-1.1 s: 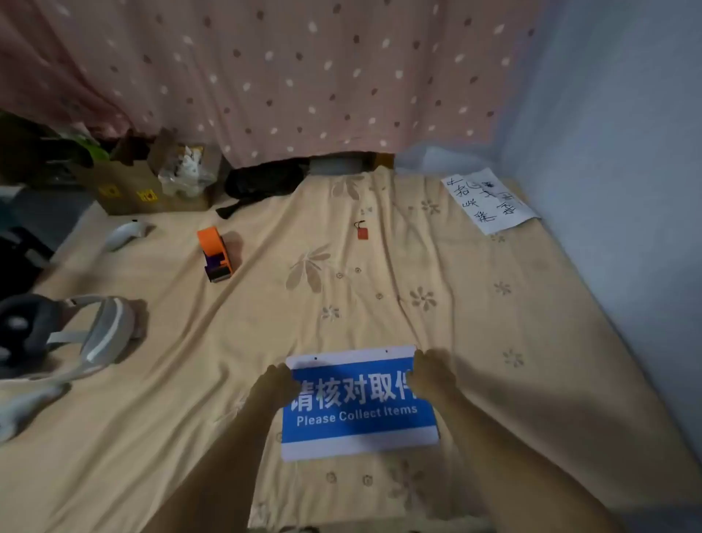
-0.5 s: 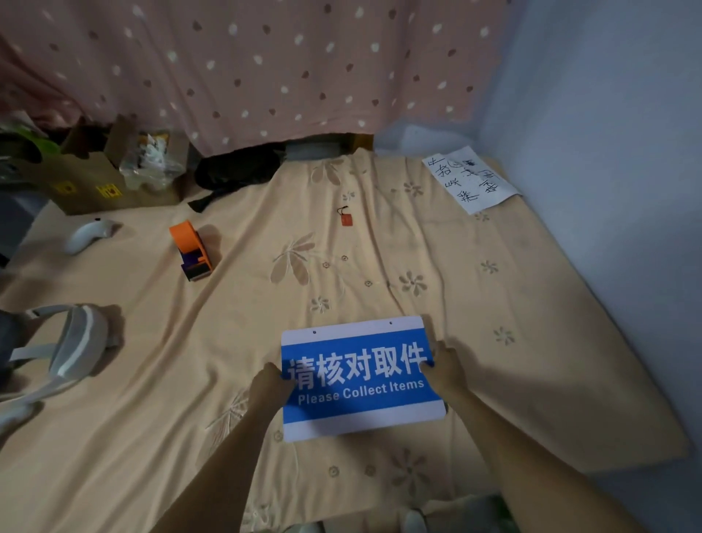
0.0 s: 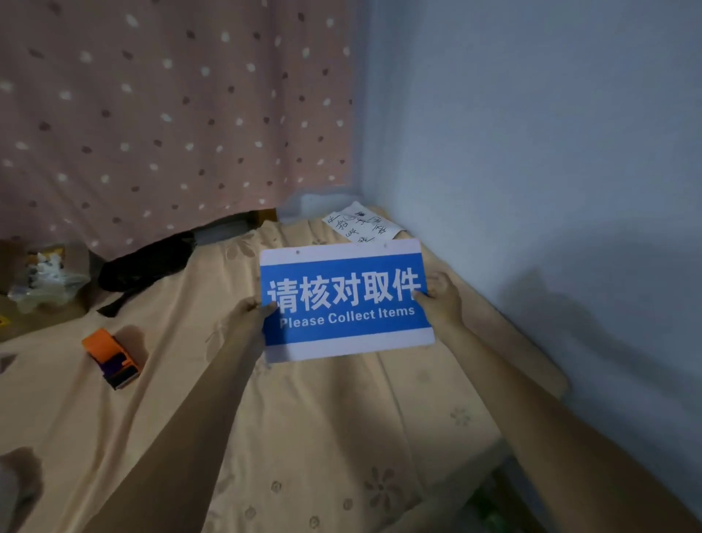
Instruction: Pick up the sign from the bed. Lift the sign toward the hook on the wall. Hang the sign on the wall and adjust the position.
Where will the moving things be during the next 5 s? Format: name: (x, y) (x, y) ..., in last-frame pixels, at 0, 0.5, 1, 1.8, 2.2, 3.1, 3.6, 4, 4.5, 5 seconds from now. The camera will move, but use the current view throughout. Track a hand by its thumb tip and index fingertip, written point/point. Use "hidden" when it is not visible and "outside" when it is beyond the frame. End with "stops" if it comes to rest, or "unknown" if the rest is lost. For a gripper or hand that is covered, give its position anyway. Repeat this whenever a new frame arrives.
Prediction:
blue and white Please Collect Items sign: (346, 299) (550, 224) outside outside outside outside hidden outside outside outside
left hand: (278, 309)/(271, 308) (441, 207)/(434, 202) outside outside outside outside unknown
right hand: (414, 293)/(422, 279) (670, 239)/(691, 230) outside unknown

